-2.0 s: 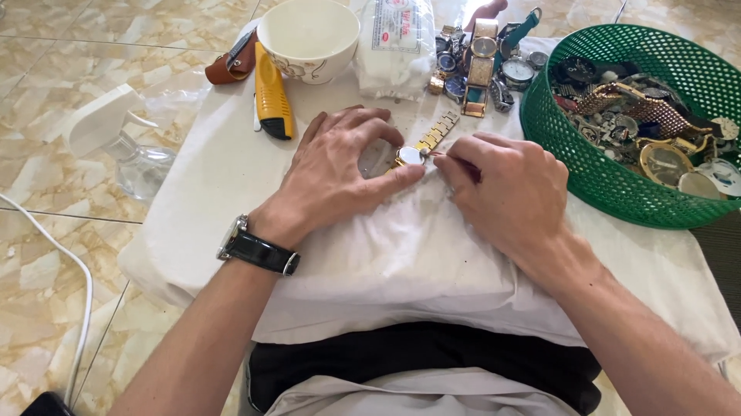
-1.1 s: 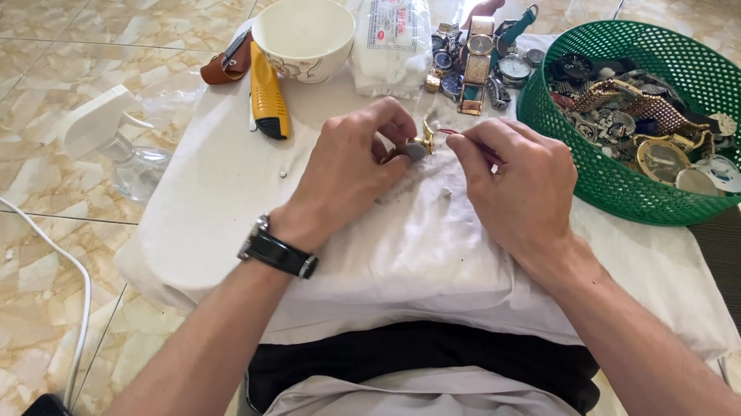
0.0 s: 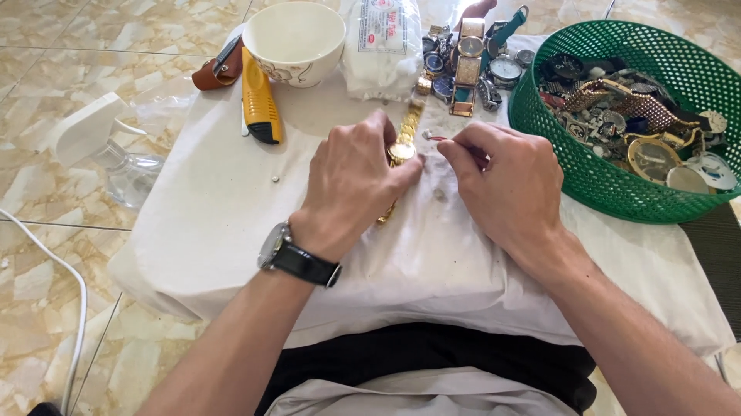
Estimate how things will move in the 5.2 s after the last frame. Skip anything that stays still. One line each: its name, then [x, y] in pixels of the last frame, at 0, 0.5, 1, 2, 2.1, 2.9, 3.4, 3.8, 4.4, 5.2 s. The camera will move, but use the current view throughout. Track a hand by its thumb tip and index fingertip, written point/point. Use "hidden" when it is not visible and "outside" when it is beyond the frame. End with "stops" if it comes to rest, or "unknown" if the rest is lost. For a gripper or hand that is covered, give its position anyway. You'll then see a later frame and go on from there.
gold wristwatch: [402, 151] [414, 152] stops
red curved tweezers: [457, 146] [455, 163] [450, 178] [450, 169] [452, 168] [451, 170] [448, 180] [446, 187] [448, 190] [447, 170]
small cotton wad: [427, 135] [415, 153] [410, 173] [412, 166] [412, 166] [414, 164] [411, 172] [399, 177] [404, 183] [405, 167]
left hand: [414, 163]/[389, 149] [407, 144]/[415, 143] [414, 228]/[421, 143] [406, 167]/[403, 165] [408, 167]/[402, 163] [410, 171]/[405, 157] [418, 242]/[420, 131] [417, 246]/[416, 126] [407, 216]/[419, 135] [409, 217]/[421, 134]
right hand: [446, 147]/[455, 151] [434, 163]/[440, 164] [433, 177]/[442, 178] [436, 172]/[441, 172] [440, 174]/[442, 170] [437, 170]/[436, 167] [431, 170]/[434, 176] [430, 181]/[429, 183] [430, 187]/[430, 188] [431, 170]/[432, 167]

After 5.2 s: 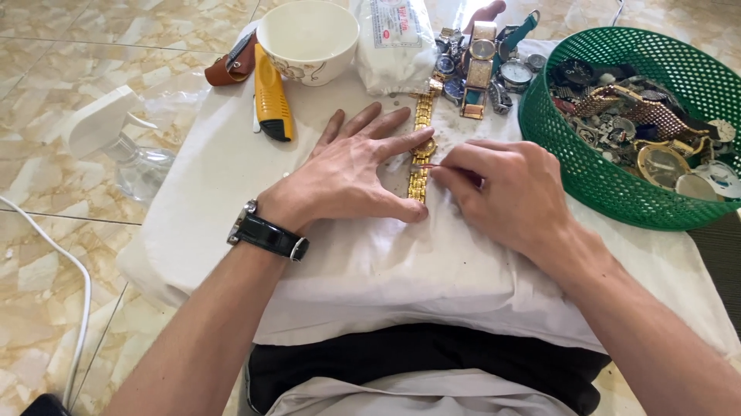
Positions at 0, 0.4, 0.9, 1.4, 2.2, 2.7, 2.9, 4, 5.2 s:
red curved tweezers: [457, 172] [463, 174] [466, 181] [462, 184] [459, 192] [457, 173] [457, 190] stops
small cotton wad: [416, 168] [423, 169] [423, 177] [417, 175] [414, 188] [418, 166] [415, 184] stops
right hand: [441, 172]/[442, 169] [444, 171]/[452, 178] [442, 178]/[452, 183] [440, 178]/[448, 185] [446, 191]/[445, 194] [440, 171]/[443, 170] [441, 187]/[443, 185] [439, 182]/[444, 186] [445, 186]/[451, 188]

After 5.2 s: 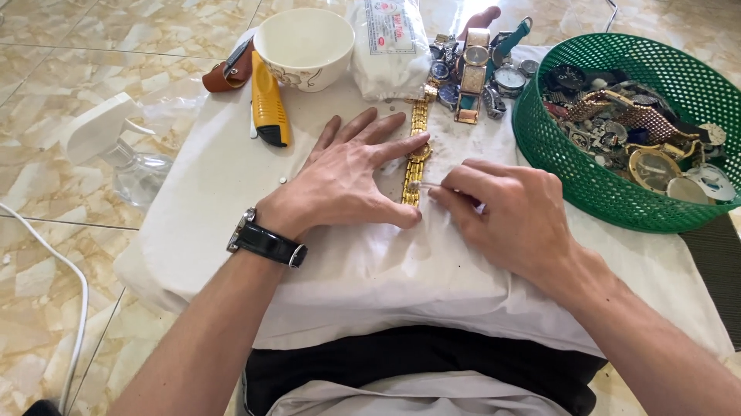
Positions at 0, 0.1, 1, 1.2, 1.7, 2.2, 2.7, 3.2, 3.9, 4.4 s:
red curved tweezers: [454, 192] [457, 185] [458, 180] [455, 179] [452, 179] [459, 165] [452, 176] [449, 173] [456, 175] [461, 170]
small cotton wad: [413, 186] [416, 179] [417, 175] [416, 173] [415, 174] [417, 172] [417, 173] [414, 175] [418, 171] [419, 173]
left hand: [408, 222]/[427, 141] [412, 222]/[426, 139] [417, 222]/[411, 188] [417, 222]/[410, 183] [417, 220]/[407, 184] [415, 218]/[404, 184] [418, 220]/[406, 186] [418, 224]/[405, 178] [419, 221]/[415, 178] [418, 221]/[417, 184]
right hand: [442, 191]/[448, 193] [442, 185]/[450, 187] [440, 180]/[449, 182] [437, 179]/[447, 181] [435, 179]/[445, 181] [451, 176]/[454, 163] [441, 180]/[451, 179] [441, 171]/[447, 171] [447, 176]/[457, 171] [454, 174]/[459, 171]

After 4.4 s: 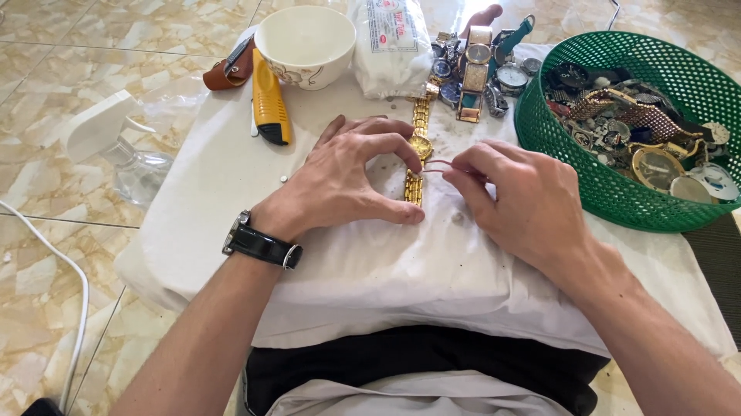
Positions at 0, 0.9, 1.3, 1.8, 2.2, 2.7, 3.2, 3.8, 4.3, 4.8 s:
red curved tweezers: [460, 170] [450, 178] [449, 179] [448, 185] [446, 182] [451, 197] [450, 204] [457, 193] [459, 191] [461, 188]
small cotton wad: [418, 172] [417, 173] [419, 176] [416, 182] [413, 178] [412, 194] [411, 201] [414, 190] stops
left hand: [416, 221]/[415, 184] [418, 224]/[412, 174] [418, 225]/[422, 148] [417, 236]/[425, 146] [415, 245]/[421, 142] [414, 222]/[426, 146] [411, 225]/[425, 146] [412, 226]/[416, 179] [414, 227]/[411, 197] [413, 224]/[411, 197]
right hand: [452, 173]/[458, 170] [442, 178]/[454, 180] [443, 180]/[454, 183] [439, 185]/[448, 188] [439, 180]/[448, 186] [443, 198]/[448, 199] [440, 206]/[444, 208] [446, 196]/[451, 197] stops

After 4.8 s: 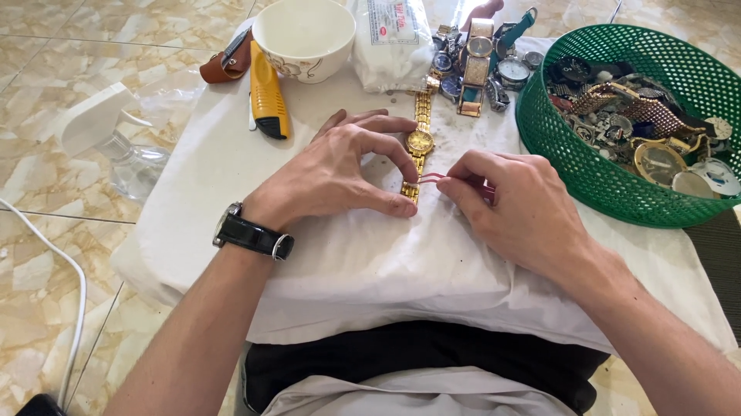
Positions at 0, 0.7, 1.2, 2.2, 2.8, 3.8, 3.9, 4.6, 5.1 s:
red curved tweezers: [460, 181] [455, 180] [452, 192] [452, 181] [450, 161] stops
small cotton wad: [413, 184] [414, 179] [410, 186] [410, 175] [416, 154] [421, 157] [420, 156] [420, 152] [413, 156]
left hand: [411, 218]/[408, 190] [410, 220]/[425, 147] [410, 222]/[425, 144] [411, 223]/[426, 143] [409, 223]/[423, 141] [408, 219]/[413, 167] [409, 221]/[412, 168] [410, 221]/[413, 165] [407, 213]/[409, 141]
right hand: [445, 187]/[450, 185] [437, 179]/[447, 184] [437, 188]/[447, 197] [435, 177]/[446, 186] [438, 159]/[450, 163] [439, 162]/[450, 164] [438, 161]/[450, 163] [437, 159]/[449, 157] [436, 158]/[448, 163]

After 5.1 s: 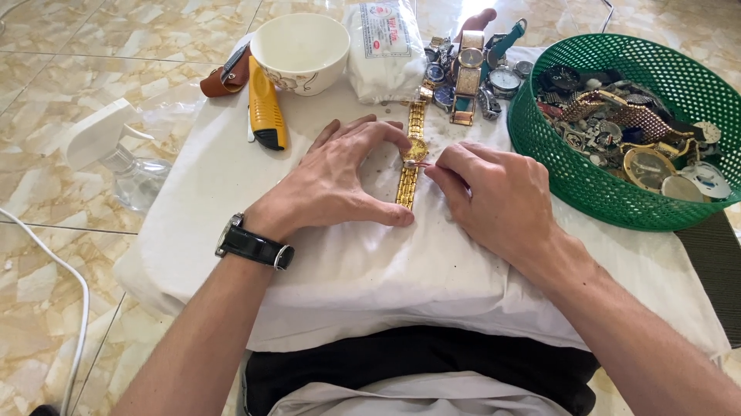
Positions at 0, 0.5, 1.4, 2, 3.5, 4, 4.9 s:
red curved tweezers: [445, 170] [443, 170] [448, 184] [455, 175] [455, 171] [453, 183] [451, 182]
small cotton wad: [411, 164] [412, 164] [411, 179] [412, 170] [417, 174] [413, 190] [413, 192]
right hand: [433, 166]/[445, 171] [436, 166]/[448, 171] [432, 181]/[445, 188] [435, 172]/[445, 180] [442, 172]/[451, 176] [438, 186]/[444, 187] [440, 188]/[453, 197]

